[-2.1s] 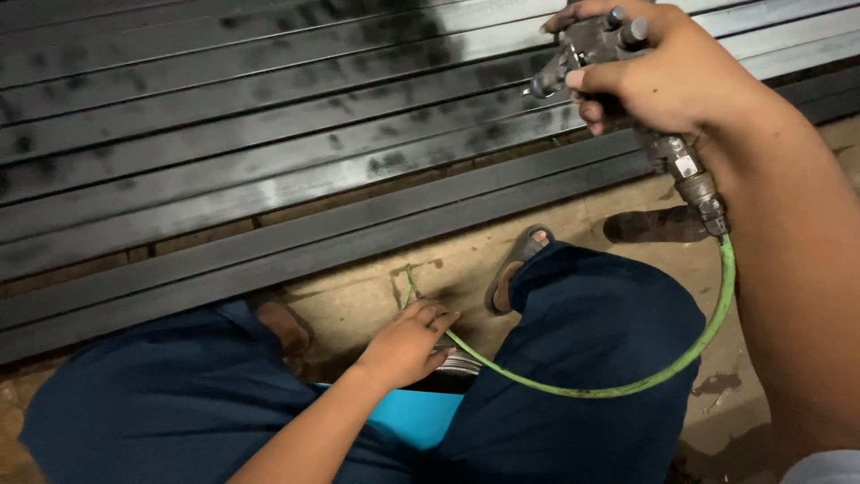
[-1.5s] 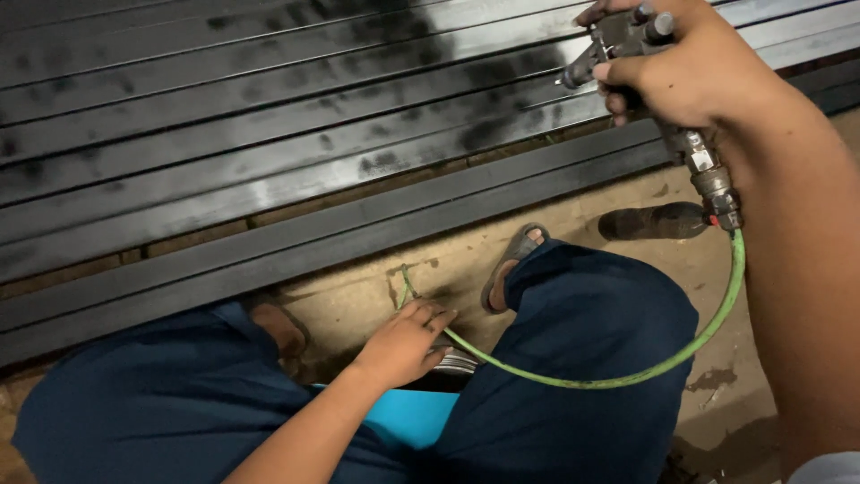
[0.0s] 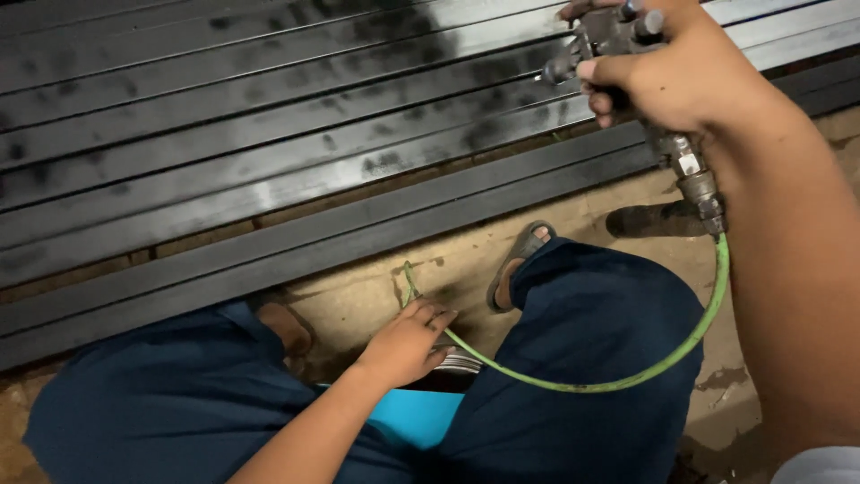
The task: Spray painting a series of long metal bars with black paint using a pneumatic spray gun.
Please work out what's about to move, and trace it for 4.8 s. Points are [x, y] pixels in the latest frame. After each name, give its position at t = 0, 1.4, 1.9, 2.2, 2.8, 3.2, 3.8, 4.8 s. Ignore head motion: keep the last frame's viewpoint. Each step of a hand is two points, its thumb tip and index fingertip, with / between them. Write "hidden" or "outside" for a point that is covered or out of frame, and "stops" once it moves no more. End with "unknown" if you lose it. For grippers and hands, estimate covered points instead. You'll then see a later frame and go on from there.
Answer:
metal spray gun with paint cup: [618, 46] [607, 48] [549, 52] [565, 48] [613, 90] [571, 136] [546, 134] [545, 127]
green air hose: [598, 389] [593, 388] [563, 387] [569, 383] [518, 381] [509, 379] [494, 356] [477, 331]
left hand: [450, 353]/[454, 311] [450, 352]/[453, 311] [438, 341]/[440, 308] [440, 342]/[440, 309] [422, 356]/[434, 315] [477, 268]/[464, 261] [652, 59]/outside outside
right hand: [588, 65]/[561, 24] [578, 69]/[549, 26] [523, 73]/[488, 27] [539, 67]/[508, 24] [579, 92]/[582, 48] [541, 148]/[541, 103] [509, 159]/[503, 145] [500, 153]/[494, 173]

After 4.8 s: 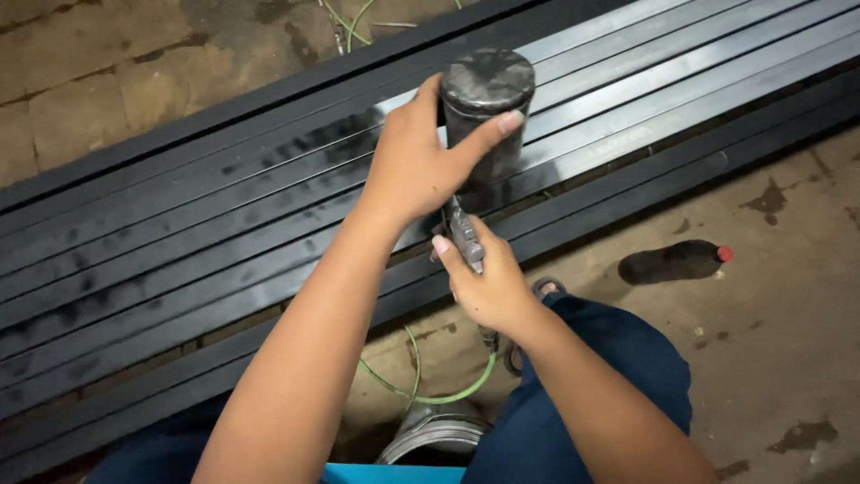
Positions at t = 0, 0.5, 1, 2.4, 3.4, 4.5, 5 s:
metal spray gun with paint cup: [464, 215] [494, 197] [545, 163] [537, 154] [538, 154] [467, 177] [463, 177]
green air hose: [437, 401] [449, 388] [448, 388] [454, 370] [454, 376] [444, 385] [442, 387]
left hand: [511, 120]/[471, 83] [455, 215]/[428, 185] [378, 408]/[370, 402] [355, 348]/[370, 298] [353, 343]/[370, 295] [358, 339]/[369, 296] [360, 338]/[369, 296]
right hand: [439, 238]/[441, 254] [480, 219]/[478, 201] [519, 191]/[519, 169] [509, 163]/[509, 177] [510, 165]/[518, 178] [446, 193]/[456, 207] [445, 196]/[446, 207]

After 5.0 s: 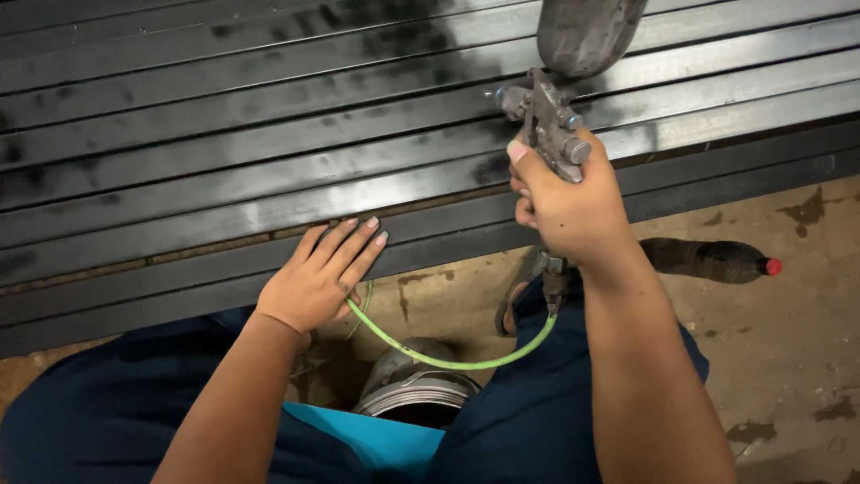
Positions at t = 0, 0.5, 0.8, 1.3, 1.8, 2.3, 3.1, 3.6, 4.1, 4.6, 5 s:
metal spray gun with paint cup: [552, 121] [540, 125] [549, 119] [555, 114] [555, 106] [545, 102] [558, 91] [571, 85] [638, 85] [595, 85] [606, 82]
green air hose: [457, 366] [456, 369] [458, 365] [459, 361] [457, 359] [456, 362] [456, 360] [458, 350] [475, 340] [474, 357] [475, 350]
left hand: [361, 281]/[383, 238] [363, 282]/[384, 238] [365, 282]/[384, 237] [361, 280]/[384, 238] [362, 280]/[384, 238] [363, 280]/[383, 238] [360, 283]/[384, 238] [358, 287]/[385, 239] [346, 313]/[383, 240] [362, 284]/[383, 241] [360, 290]/[383, 242]
right hand: [520, 141]/[517, 157] [509, 147]/[502, 161] [516, 140]/[509, 154] [522, 133]/[515, 149] [523, 125]/[519, 136] [513, 127]/[505, 138] [513, 118]/[519, 125] [529, 112]/[540, 111] [594, 105]/[620, 103] [551, 117]/[564, 114] [562, 108]/[568, 114]

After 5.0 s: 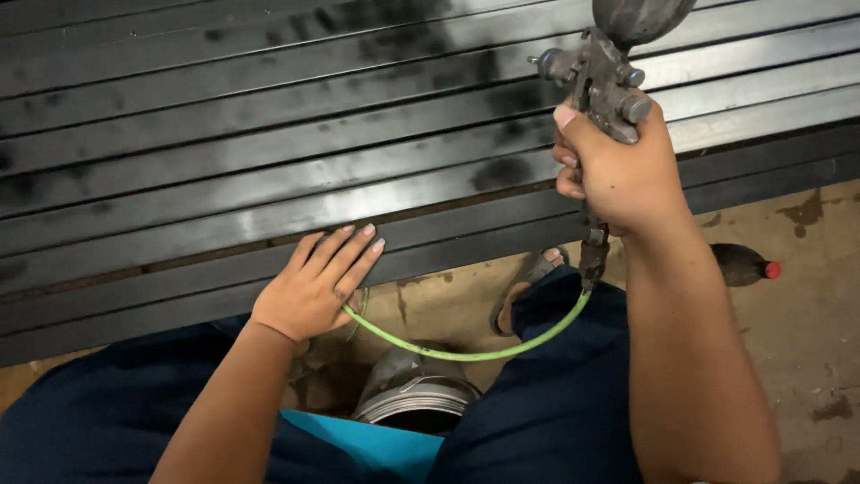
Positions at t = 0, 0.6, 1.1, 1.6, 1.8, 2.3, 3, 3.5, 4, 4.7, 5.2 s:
metal spray gun with paint cup: [609, 83] [594, 87] [616, 82] [620, 85] [602, 92] [610, 90] [641, 87] [647, 80] [625, 88] [617, 87] [593, 95]
right hand: [563, 109]/[570, 116] [550, 115]/[562, 127] [574, 110]/[593, 106] [580, 109]/[578, 128] [559, 99]/[575, 104] [570, 111]/[566, 120] [599, 103]/[640, 26] [606, 85]/[644, 13] [595, 98]/[607, 24] [590, 96]/[597, 30] [564, 106]/[567, 35]

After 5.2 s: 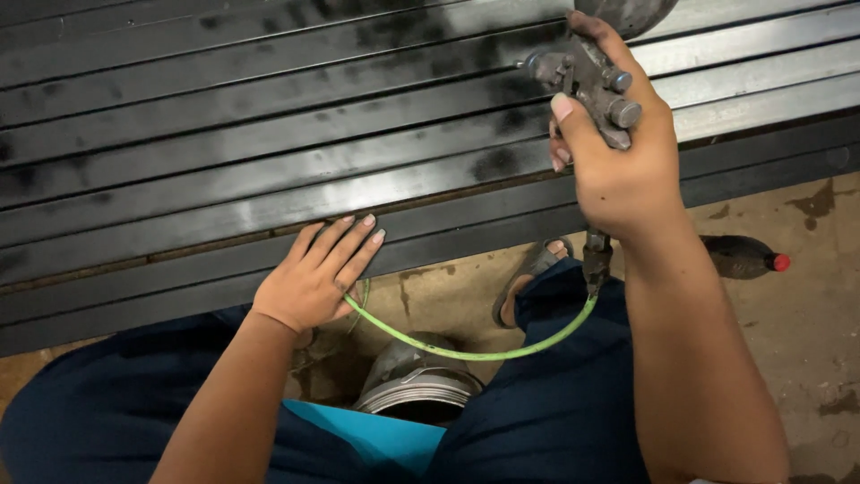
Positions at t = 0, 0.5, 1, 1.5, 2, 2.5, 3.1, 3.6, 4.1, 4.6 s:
metal spray gun with paint cup: [595, 85] [603, 81] [589, 89] [600, 88] [585, 94] [604, 95] [655, 83] [636, 87] [646, 81] [654, 74]
right hand: [565, 96]/[569, 22] [573, 92]/[579, 22] [560, 101]/[563, 29] [568, 99]/[571, 32] [554, 107]/[554, 34] [573, 103]/[575, 38] [625, 89]/[636, 23] [598, 99]/[607, 31] [612, 90]/[625, 21] [625, 81]/[642, 10]

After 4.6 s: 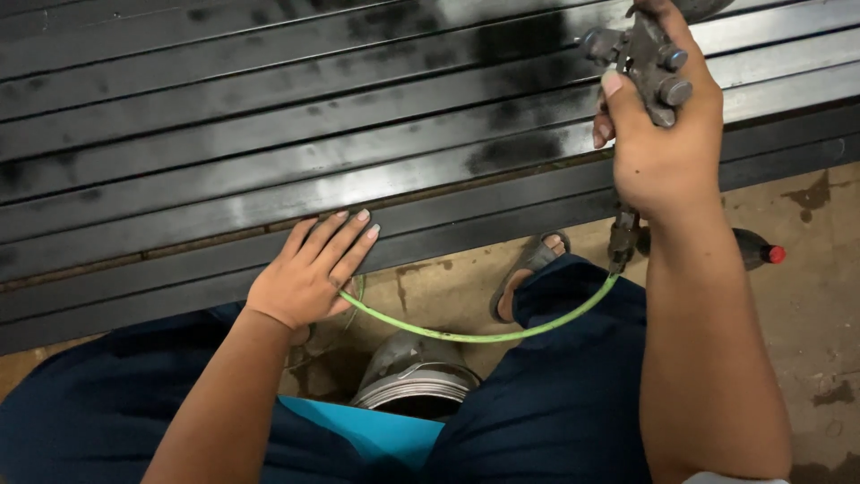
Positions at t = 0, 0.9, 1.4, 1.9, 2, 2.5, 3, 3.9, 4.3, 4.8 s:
metal spray gun with paint cup: [650, 65] [639, 34] [590, 31] [546, 34] [547, 34] [588, 29] [631, 19] [557, 20] [548, 19] [550, 17]
green air hose: [486, 339] [480, 338] [475, 348] [470, 357] [469, 357] [473, 346] [477, 332] [471, 351] stops
left hand: [352, 296]/[374, 232] [352, 293]/[373, 233] [355, 285]/[374, 233] [353, 279]/[374, 234] [352, 279]/[374, 234] [351, 278]/[374, 233] [354, 286]/[374, 234] [351, 281]/[375, 233] stops
right hand: [621, 72]/outside [608, 40]/outside [558, 47]/[556, 13] [515, 52]/outside [518, 51]/[513, 27] [560, 40]/[555, 10] [601, 25]/outside [525, 31]/[521, 5] [514, 30]/[518, 21] [517, 24]/[516, 10]

